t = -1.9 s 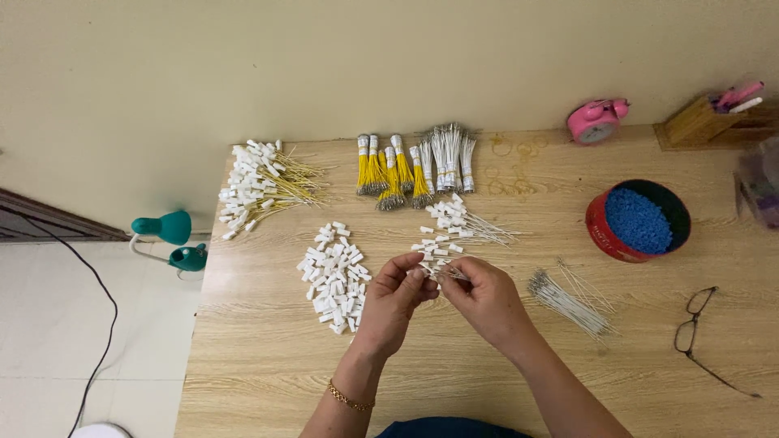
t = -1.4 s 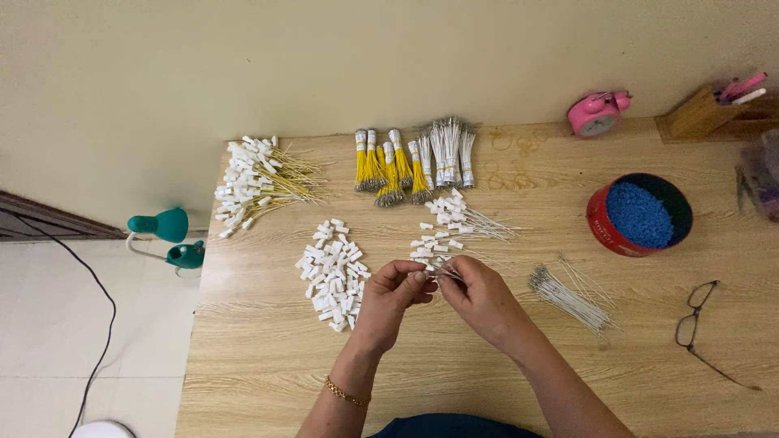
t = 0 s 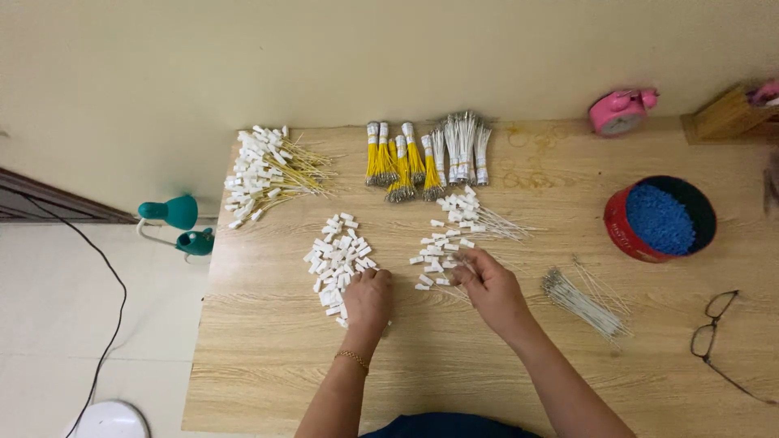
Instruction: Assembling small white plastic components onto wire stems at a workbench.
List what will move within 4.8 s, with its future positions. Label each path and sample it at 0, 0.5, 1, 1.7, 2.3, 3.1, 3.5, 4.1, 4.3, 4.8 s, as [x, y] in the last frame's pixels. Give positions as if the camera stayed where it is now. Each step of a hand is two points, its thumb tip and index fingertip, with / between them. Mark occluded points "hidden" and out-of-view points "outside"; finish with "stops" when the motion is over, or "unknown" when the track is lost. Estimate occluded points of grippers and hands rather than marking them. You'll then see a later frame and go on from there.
small bunch of white wires: [469, 269] [465, 275] [467, 275] [462, 276] [460, 285] [463, 278] [460, 287] [466, 277] stops
white plastic connector: hidden [422, 259] [432, 262] [432, 268] [428, 285] [428, 285] [428, 285] hidden hidden hidden
left hand: [388, 284]/[386, 279] [413, 261]/[419, 244] [422, 259]/[423, 247] [427, 268]/[429, 259] [394, 278]/[391, 266] [387, 302]/[377, 293] [398, 288]/[384, 284] [408, 258]/[418, 255] [413, 262]/[421, 251] [416, 266]/[421, 254]
right hand: [459, 271]/[455, 258] [449, 281]/[448, 272] [451, 280]/[456, 273] [450, 280]/[453, 273] [452, 284]/[449, 277] [451, 280]/[452, 276] [447, 289]/[446, 285] [448, 285]/[450, 275] [452, 281]/[457, 271] [452, 283]/[459, 278]

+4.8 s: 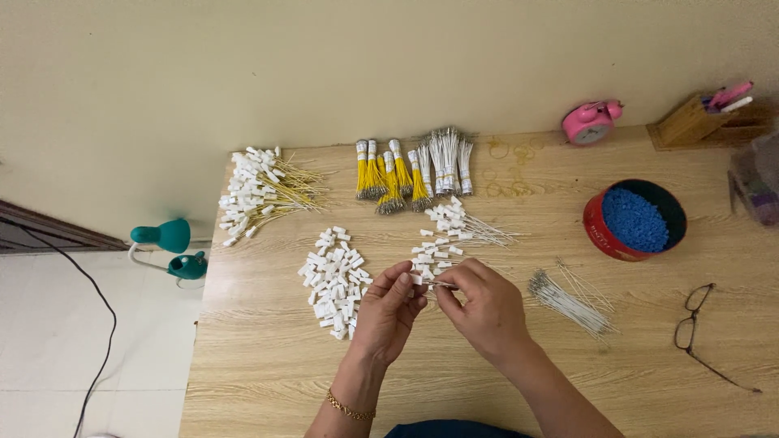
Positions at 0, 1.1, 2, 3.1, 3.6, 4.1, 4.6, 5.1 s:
white plastic connector: [416, 280] [419, 286] [430, 287] [408, 285] [422, 288] [421, 288] [432, 301] [427, 295]
left hand: [403, 276]/[408, 265] [410, 283]/[414, 277] [419, 286]/[425, 281] [401, 279]/[412, 262] [406, 280]/[419, 280] [405, 279]/[417, 282] [420, 292]/[425, 297] [367, 289]/[364, 276]

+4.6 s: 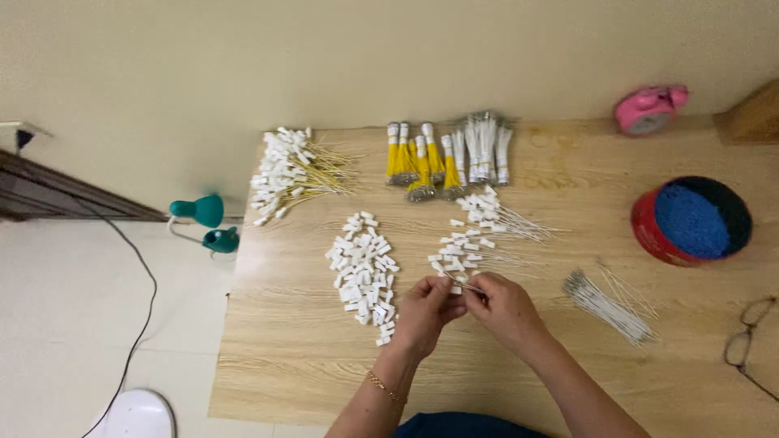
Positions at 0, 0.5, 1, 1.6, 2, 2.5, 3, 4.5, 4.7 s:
left hand: [443, 279]/[448, 284] [388, 273]/[386, 260] [391, 271]/[397, 260] [453, 278]/[460, 276] [457, 278]/[463, 275] [434, 265]/[442, 258] [437, 269]/[445, 260] [417, 262]/[395, 248] [396, 267]/[382, 262]
right hand: [465, 293]/[469, 290] [474, 278]/[471, 270] [467, 285]/[469, 281] [467, 284]/[464, 285] [471, 281]/[473, 281] [468, 287]/[471, 281] [470, 287]/[477, 277] [467, 285]/[463, 277] [472, 279]/[470, 269]

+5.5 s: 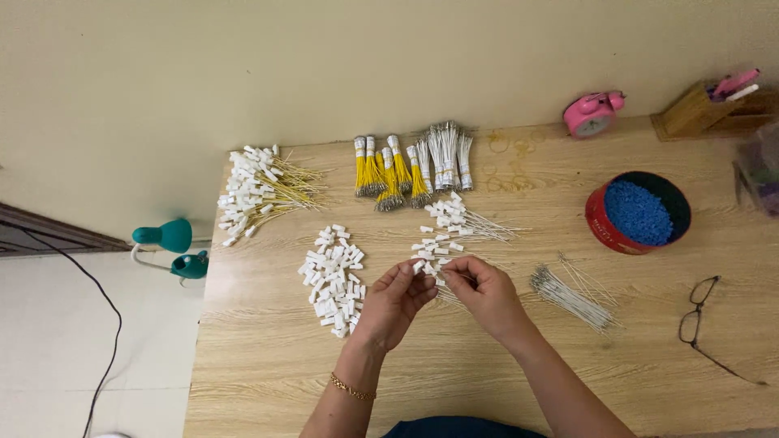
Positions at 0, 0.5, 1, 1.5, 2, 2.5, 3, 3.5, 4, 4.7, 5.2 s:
loose bunch of white wires: [588, 280] [588, 280] [588, 280] [588, 280] [588, 280] [588, 280] [585, 270] [599, 267] [604, 243] [473, 293] [468, 305]
white plastic connector: [417, 266] [422, 271] [419, 274] [423, 277] [428, 285] hidden hidden hidden hidden hidden hidden
left hand: [406, 267]/[420, 261] [406, 264]/[424, 264] [401, 263]/[421, 266] [407, 265]/[424, 268] [411, 273]/[427, 278] [364, 293]/[356, 282] [361, 291]/[358, 289] [368, 296]/[361, 291] [397, 280]/[393, 269] [420, 284]/[425, 273] [433, 293]/[437, 293]
right hand: [447, 277]/[444, 272] [444, 279]/[448, 275] [440, 284]/[446, 279] [438, 285]/[441, 279] [438, 289]/[442, 287] [465, 272]/[466, 266] [574, 272]/[583, 263] [587, 264]/[591, 259] [601, 249]/[601, 243] [459, 296]/[457, 290] [456, 301]/[454, 294]

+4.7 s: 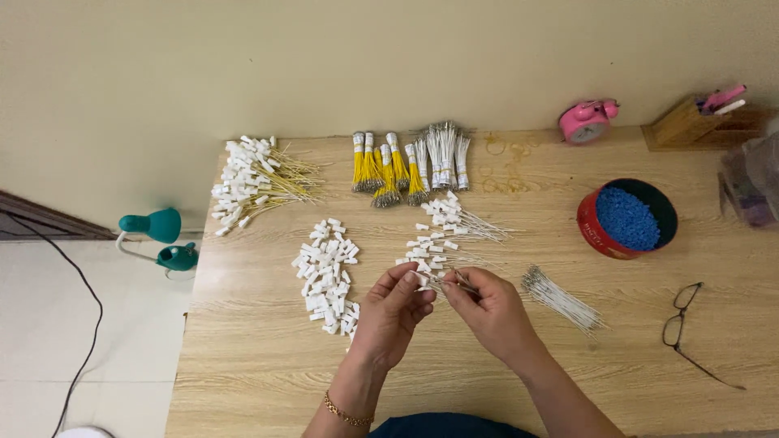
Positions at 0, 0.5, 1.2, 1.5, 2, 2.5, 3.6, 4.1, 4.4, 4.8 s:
loose bunch of white wires: [461, 285] [455, 298] [476, 286] [510, 285] [518, 297] [461, 296] [474, 290] [496, 297] [500, 300] [490, 299]
white plastic connector: [419, 279] [430, 286] [421, 281] [435, 280] [440, 282] [427, 296] [430, 293] [425, 292] [428, 292] [433, 293]
left hand: [409, 277]/[414, 268] [421, 286]/[425, 286] [408, 275]/[412, 275] [420, 277]/[423, 271] [427, 287]/[427, 280] [421, 298]/[422, 297] [427, 298]/[427, 287] [417, 296]/[419, 281] [421, 295]/[422, 283] [427, 298]/[426, 289]
right hand: [447, 290]/[444, 284] [444, 295]/[441, 289] [447, 287]/[445, 281] [462, 289]/[462, 280] [463, 304]/[470, 296] [441, 306]/[446, 298] [447, 299]/[442, 295] [455, 300]/[452, 295] [457, 302]/[457, 293] [453, 305]/[451, 297]

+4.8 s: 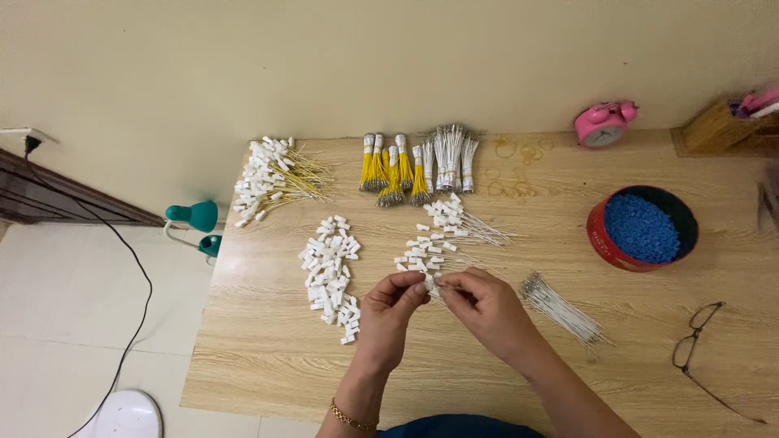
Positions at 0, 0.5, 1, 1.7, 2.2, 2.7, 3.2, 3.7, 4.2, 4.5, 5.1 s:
white plastic connector: [428, 283] [428, 289] [427, 291] [415, 294] hidden hidden hidden hidden hidden hidden hidden
left hand: [421, 288]/[422, 279] [419, 289]/[422, 283] [415, 295]/[419, 290] [403, 306]/[396, 295] [369, 324]/[367, 318] [430, 283]/[435, 279] [429, 284]/[435, 282] [425, 282]/[429, 274] [429, 282]/[431, 285] [427, 281]/[431, 284] [415, 282]/[420, 279]
right hand: [443, 296]/[443, 288] [435, 296]/[440, 291] [434, 299]/[436, 296] [437, 297]/[438, 295] [450, 282]/[445, 267] [446, 290]/[447, 290] [444, 288]/[444, 287] [448, 284]/[449, 283] [442, 285]/[444, 283] [441, 288]/[440, 285] [443, 290]/[447, 282]

